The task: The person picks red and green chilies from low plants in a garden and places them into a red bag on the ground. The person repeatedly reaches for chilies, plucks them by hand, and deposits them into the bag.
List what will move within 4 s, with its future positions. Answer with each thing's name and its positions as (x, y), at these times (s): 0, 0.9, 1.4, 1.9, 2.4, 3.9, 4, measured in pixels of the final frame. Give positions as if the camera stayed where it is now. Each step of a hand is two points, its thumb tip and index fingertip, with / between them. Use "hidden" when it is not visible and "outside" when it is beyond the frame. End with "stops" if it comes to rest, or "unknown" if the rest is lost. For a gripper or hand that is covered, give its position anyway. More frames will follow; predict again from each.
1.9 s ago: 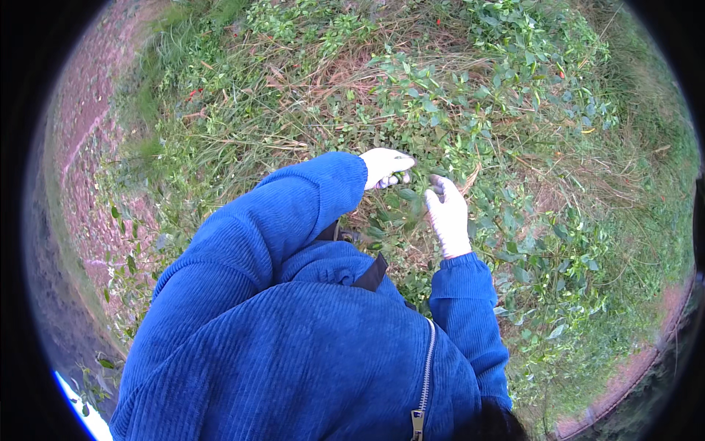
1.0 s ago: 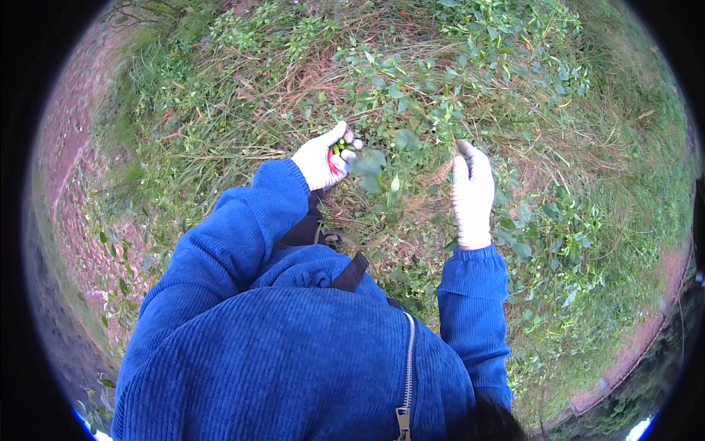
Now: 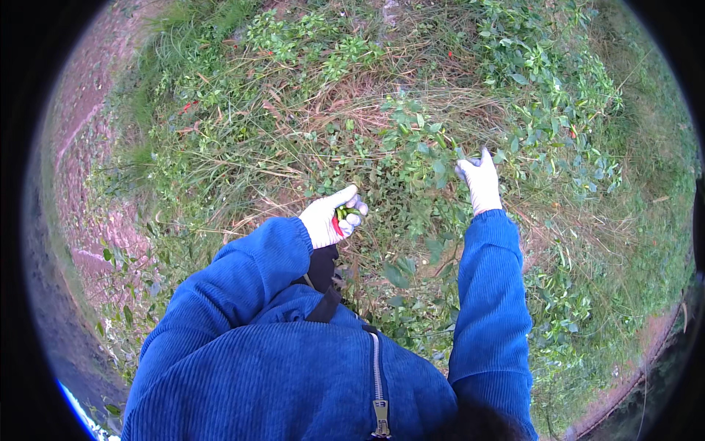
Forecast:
handful of green and red chilies: (343, 217) (380, 215) (352, 224) (354, 217) (371, 213) (339, 230) (337, 229)
left hand: (352, 186)/(348, 204) (398, 199)/(395, 198) (372, 204)/(376, 210) (375, 199)/(378, 199) (388, 190)/(390, 197) (354, 207)/(368, 214) (353, 205)/(366, 211)
right hand: (460, 163)/(486, 147) (424, 210)/(448, 186) (404, 211)/(404, 203) (417, 207)/(419, 199) (404, 211)/(408, 201) (427, 209)/(435, 176) (431, 208)/(440, 176)

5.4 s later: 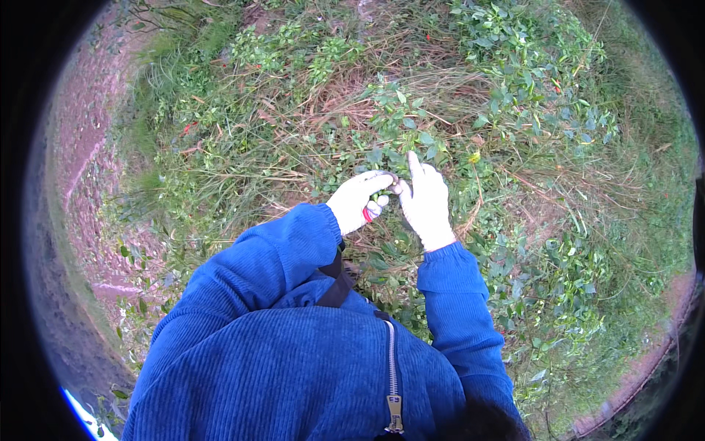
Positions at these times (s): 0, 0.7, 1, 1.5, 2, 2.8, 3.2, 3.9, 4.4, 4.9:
handful of green and red chilies: (374, 205) (411, 200) (425, 198) (425, 197) (355, 195) (365, 167) (377, 169) (361, 174) (364, 170) (366, 167)
left hand: (386, 180)/(392, 180) (432, 174)/(434, 170) (446, 179)/(446, 172) (442, 173)/(442, 176) (360, 169)/(370, 175) (374, 143)/(377, 140) (383, 146)/(383, 143) (369, 150)/(376, 150) (376, 142)/(381, 134) (370, 140)/(378, 141)
right hand: (403, 185)/(412, 158) (460, 182)/(474, 161) (451, 189)/(454, 176) (454, 185)/(453, 180) (417, 108)/(413, 77) (394, 141)/(399, 135) (391, 146)/(392, 142) (414, 142)/(420, 131) (406, 159)/(406, 144) (391, 153)/(390, 143)

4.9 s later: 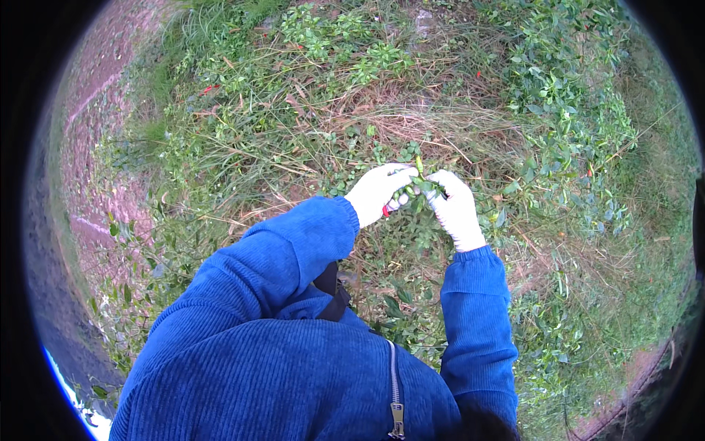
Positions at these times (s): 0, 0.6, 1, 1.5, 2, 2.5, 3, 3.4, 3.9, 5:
handful of green and red chilies: (397, 198) (393, 192) (396, 188) (387, 190) (431, 367) outside outside outside outside hidden
left hand: (410, 173)/(416, 175) (415, 173)/(420, 173) (418, 171)/(416, 172) (390, 157)/(407, 172) (435, 349)/(464, 334) (457, 440)/(460, 439) outside outside outside (436, 388)/(461, 356)
right hand: (426, 192)/(427, 181) (423, 194)/(425, 184) (423, 186)/(428, 184) (439, 237)/(475, 198) (430, 352)/(472, 323) outside outside (298, 437)/(311, 439) outside outside

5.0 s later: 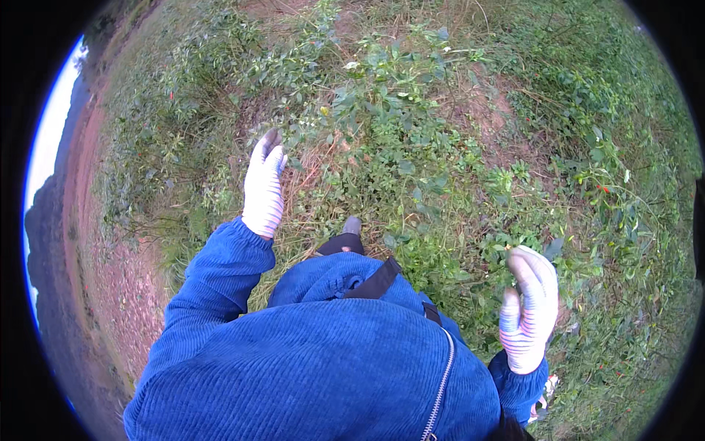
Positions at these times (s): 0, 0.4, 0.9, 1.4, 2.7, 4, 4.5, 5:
left hand: (278, 147)/(272, 132) (259, 227)/(259, 217) (338, 193)/(334, 182) (342, 188)/(343, 187) (329, 214)/(331, 225) (259, 152)/(273, 151) (308, 112)/(320, 114) (400, 150)/(395, 151)
right hand: (507, 291)/(515, 265) (428, 257)/(431, 255) (383, 239)/(372, 220) (357, 186)/(360, 188) (326, 207)/(332, 208) (389, 99)/(385, 95) (386, 151)/(383, 147) (373, 185)/(375, 185)

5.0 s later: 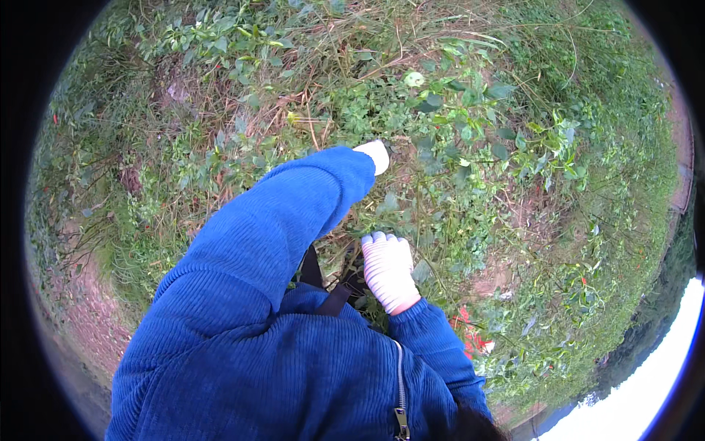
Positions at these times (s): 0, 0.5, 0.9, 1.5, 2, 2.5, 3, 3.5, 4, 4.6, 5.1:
leafy chili sprig: hidden hidden hidden (342, 166) (359, 192) (338, 201) (315, 232) (304, 253) (310, 277) (305, 276) (296, 274)
left hand: (387, 166)/(376, 159) (351, 157)/(345, 148) (338, 158)/(325, 149) (337, 148)/(335, 153) (368, 172)/(366, 175) (313, 179)/(324, 170) (296, 251)/(291, 217) (290, 265)/(293, 235) (231, 210)/(257, 206) (280, 256)/(290, 232) (267, 256)/(279, 242)
right hand: (372, 250)/(371, 244) (370, 258)/(369, 248) (374, 255)/(371, 244) (377, 249)/(377, 245) (411, 209)/(420, 179) (351, 228)/(358, 217) (320, 270)/(332, 260) (310, 296)/(326, 295) (324, 301)/(332, 294) (324, 304)/(325, 294) (321, 297)/(328, 294)

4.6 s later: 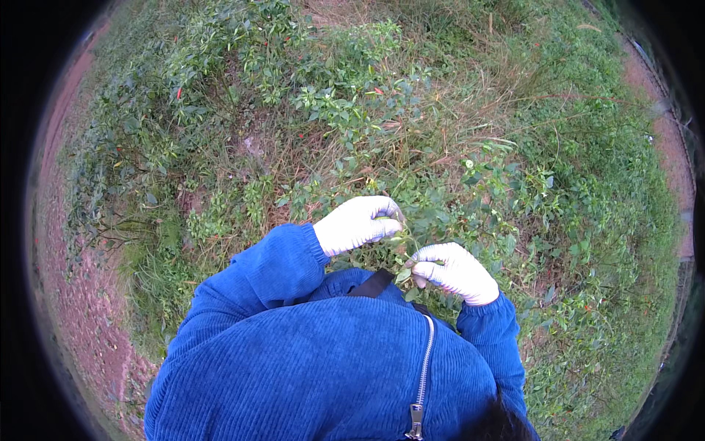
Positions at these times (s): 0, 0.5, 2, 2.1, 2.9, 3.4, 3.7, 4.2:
handful of green chilies: hidden hidden (382, 236) (381, 235) (332, 220) hidden hidden hidden
leafy chili sprig: (405, 254) (396, 257) (400, 228) (401, 228) hidden hidden hidden hidden
left hand: (399, 232)/(399, 229) (383, 239)/(385, 239) (403, 244)/(397, 237) (402, 241)/(396, 234) (325, 204)/(335, 208) (284, 204)/(292, 204) (300, 220)/(308, 218) (296, 247)/(304, 245)
right hand: (415, 271)/(411, 273) (413, 269)/(412, 275) (408, 247)/(412, 233) (407, 247)/(411, 234) (407, 257)/(403, 242) (385, 227)/(380, 212) (351, 194)/(343, 175) (359, 227)/(351, 216)

